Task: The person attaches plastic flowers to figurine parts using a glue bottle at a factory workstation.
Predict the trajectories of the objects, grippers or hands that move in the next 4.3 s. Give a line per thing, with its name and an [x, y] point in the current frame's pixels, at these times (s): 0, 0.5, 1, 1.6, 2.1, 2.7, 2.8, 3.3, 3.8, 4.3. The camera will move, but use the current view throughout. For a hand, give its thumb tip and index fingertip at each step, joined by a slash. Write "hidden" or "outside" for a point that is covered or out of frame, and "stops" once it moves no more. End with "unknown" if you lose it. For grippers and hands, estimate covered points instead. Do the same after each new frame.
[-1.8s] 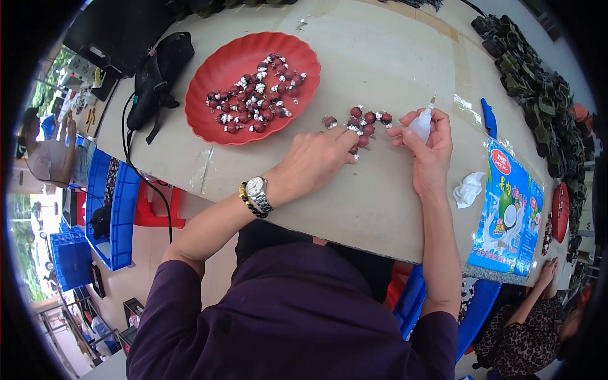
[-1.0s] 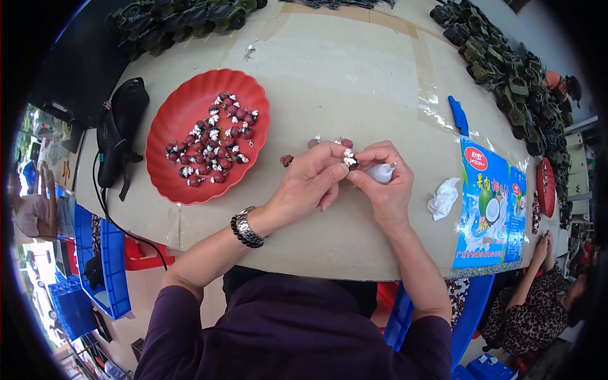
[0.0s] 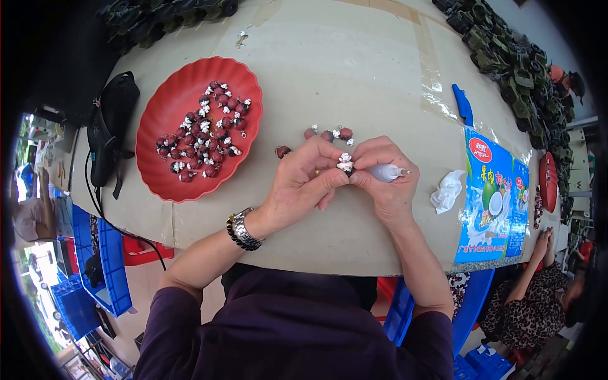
small white glue bottle: [386, 173] [386, 174] [386, 175] [382, 173] [383, 177] [386, 185] [387, 185] [386, 190] [385, 195] [377, 201]
dark red figurine with white flower: [346, 164] [347, 170] [346, 171] [346, 169] [351, 174] [352, 178] [353, 178] [349, 185] [351, 183] [347, 187]
left hand: [343, 173]/[342, 164] [343, 179]/[343, 168] [345, 180]/[343, 167] [344, 180]/[342, 160] [343, 183]/[336, 167] [341, 185]/[338, 174] [341, 184]/[338, 175] [339, 191]/[335, 180] [340, 187]/[337, 172] [340, 188]/[335, 177]
right hand: [348, 175]/[358, 165] [348, 179]/[360, 169] [347, 181]/[361, 172] [344, 177]/[359, 157] [344, 184]/[352, 160] [341, 197]/[355, 162] [341, 201]/[355, 164] [339, 205]/[354, 171] [340, 196]/[358, 171] [330, 205]/[355, 177]

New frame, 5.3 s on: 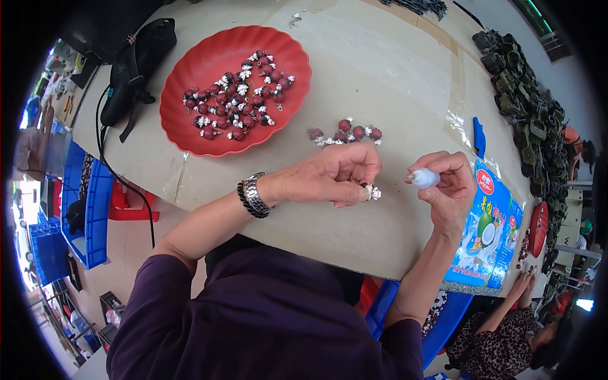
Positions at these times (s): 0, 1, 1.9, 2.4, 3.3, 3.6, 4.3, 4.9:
small white glue bottle: [425, 179] [413, 175] [413, 173] [413, 173] [410, 168] [403, 162] [407, 154] [399, 183]
dark red figurine with white flower: [371, 192] [369, 186] [369, 187] [370, 185] [371, 183] [371, 167] [371, 157] [373, 171]
right hand: [419, 190]/[431, 165] [410, 183]/[417, 163] [408, 181]/[419, 165] [408, 181]/[420, 167] [405, 174]/[418, 161] [401, 168]/[413, 156] [403, 160]/[412, 141] [360, 189]/[378, 158]

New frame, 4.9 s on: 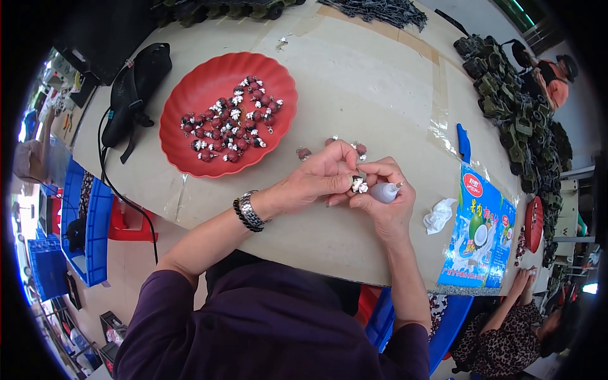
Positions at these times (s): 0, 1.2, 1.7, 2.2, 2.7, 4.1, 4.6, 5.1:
small white glue bottle: [384, 193] [389, 204] [389, 204] [388, 204] [388, 205] [386, 215] [383, 221] [379, 222]
dark red figurine with white flower: [358, 184] [359, 199] [359, 199] [359, 198] [358, 199] [356, 195] stops
left hand: [353, 177]/[352, 171] [356, 189]/[359, 183] [355, 189]/[358, 183] [357, 188]/[358, 184] [356, 188]/[359, 184] [350, 186]/[355, 181] stops
right hand: [347, 201]/[363, 171] [348, 205]/[364, 192] [349, 204]/[364, 193] [350, 203]/[364, 194] [349, 203]/[365, 193] [355, 196]/[369, 187] stops

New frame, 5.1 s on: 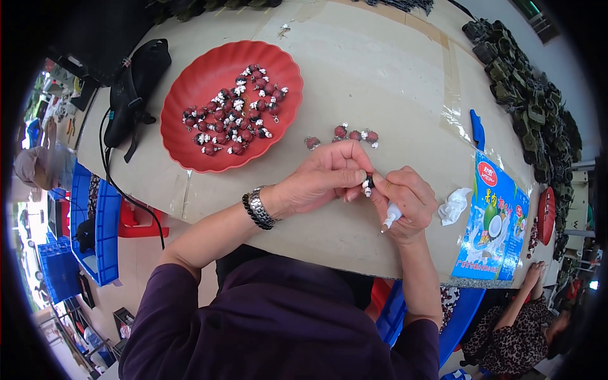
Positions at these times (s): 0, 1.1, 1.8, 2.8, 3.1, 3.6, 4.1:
small white glue bottle: [392, 214] [400, 190] [404, 190] [404, 192] [406, 192] [405, 191] [405, 186]
right hand: [369, 184]/[379, 180] [361, 185]/[377, 167] [363, 185]/[380, 173] [364, 186]/[384, 173] [366, 184]/[382, 173] [365, 183]/[382, 174] [367, 182]/[393, 168]

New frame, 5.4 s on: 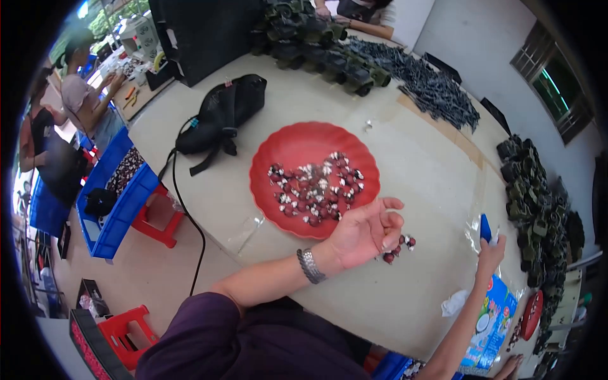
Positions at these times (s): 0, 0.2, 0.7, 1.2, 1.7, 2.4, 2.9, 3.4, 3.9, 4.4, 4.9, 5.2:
small white glue bottle: [455, 246] [458, 242] [454, 259] [453, 258] [451, 257] [451, 257] [451, 258] [450, 258] [450, 259] [455, 256] [453, 256] [436, 251]
blue cloth strip: [485, 229] [435, 234] [428, 245] stops
left hand: [375, 196]/[398, 203] [374, 193]/[393, 199] [391, 216]/[398, 224] [401, 240]/[396, 236] [397, 244]/[397, 239] [391, 261]/[393, 255] [385, 266]/[390, 258] unknown
right hand: [481, 240]/[491, 239] [445, 245]/[456, 238] [444, 260]/[453, 250] [444, 258]/[453, 251] [443, 259]/[451, 251] [443, 259]/[451, 252] [443, 259]/[450, 253] [442, 259]/[449, 253] [443, 261]/[449, 256] [447, 259]/[452, 253] [441, 257]/[452, 244] [425, 253]/[435, 237]

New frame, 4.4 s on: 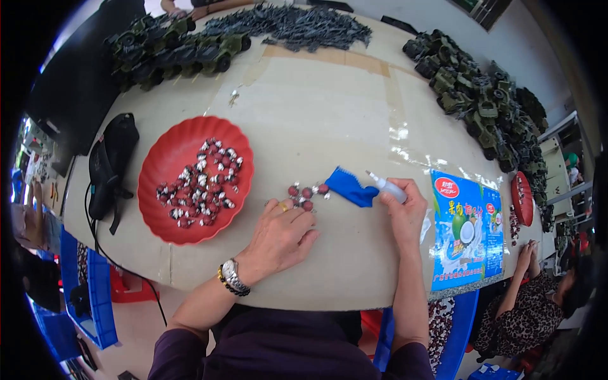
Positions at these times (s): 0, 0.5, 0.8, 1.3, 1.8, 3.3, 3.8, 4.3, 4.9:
small white glue bottle: [390, 189] [388, 190] [361, 195] [339, 219] [339, 226] stops
left hand: [313, 234]/[312, 228] [311, 234]/[310, 234] [314, 233]/[309, 231] [327, 248]/[312, 240] [315, 274]/[296, 267] [322, 278]/[318, 270] [328, 286]/[312, 274] [303, 283]/[282, 275] [329, 245]/[330, 213]
right hand: [385, 195]/[389, 185] [376, 195]/[382, 176] [351, 200]/[354, 179] [334, 225]/[336, 208] [419, 188]/[415, 143] unknown

